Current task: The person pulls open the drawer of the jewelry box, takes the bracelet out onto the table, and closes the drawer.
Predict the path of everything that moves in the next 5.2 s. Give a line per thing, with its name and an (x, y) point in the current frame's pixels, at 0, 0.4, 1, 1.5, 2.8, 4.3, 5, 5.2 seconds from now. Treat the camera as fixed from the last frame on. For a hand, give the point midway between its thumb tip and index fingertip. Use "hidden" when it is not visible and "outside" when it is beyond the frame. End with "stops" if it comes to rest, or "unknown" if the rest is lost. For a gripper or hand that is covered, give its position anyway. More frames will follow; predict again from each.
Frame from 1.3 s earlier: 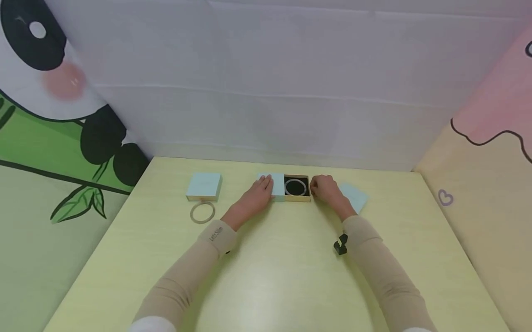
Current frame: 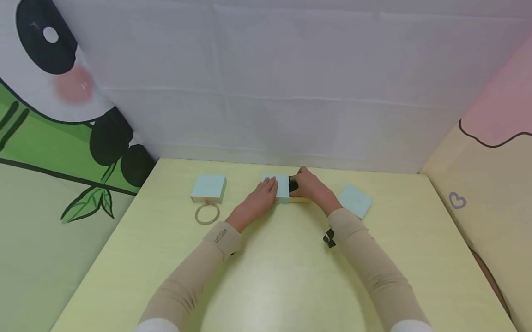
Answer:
right hand: (282, 187) (281, 190) (276, 217) (271, 225) (294, 187) (285, 187) (281, 195) (285, 196)

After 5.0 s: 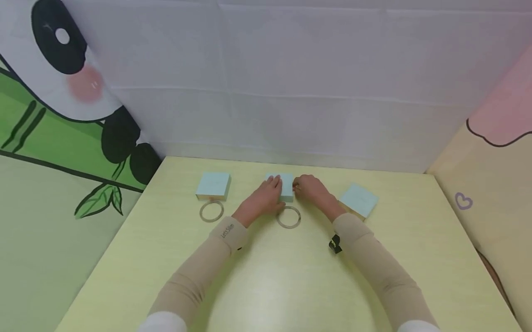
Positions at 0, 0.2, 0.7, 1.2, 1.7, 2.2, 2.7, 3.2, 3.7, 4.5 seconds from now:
light blue jewelry box with drawer: (282, 187) (282, 187) (282, 185) (283, 185) (281, 184) (270, 180) stops
silver bangle bracelet: (288, 217) (288, 217) (288, 217) (288, 217) (286, 208) (268, 202) stops
left hand: (276, 191) (278, 192) (282, 188) (280, 193) (281, 186) (269, 184) (269, 185) (302, 189) (351, 200) (350, 204)
right hand: (286, 188) (290, 189) (301, 191) (305, 187) (303, 188) (314, 185) (323, 183) (358, 187) (373, 196) (370, 198)

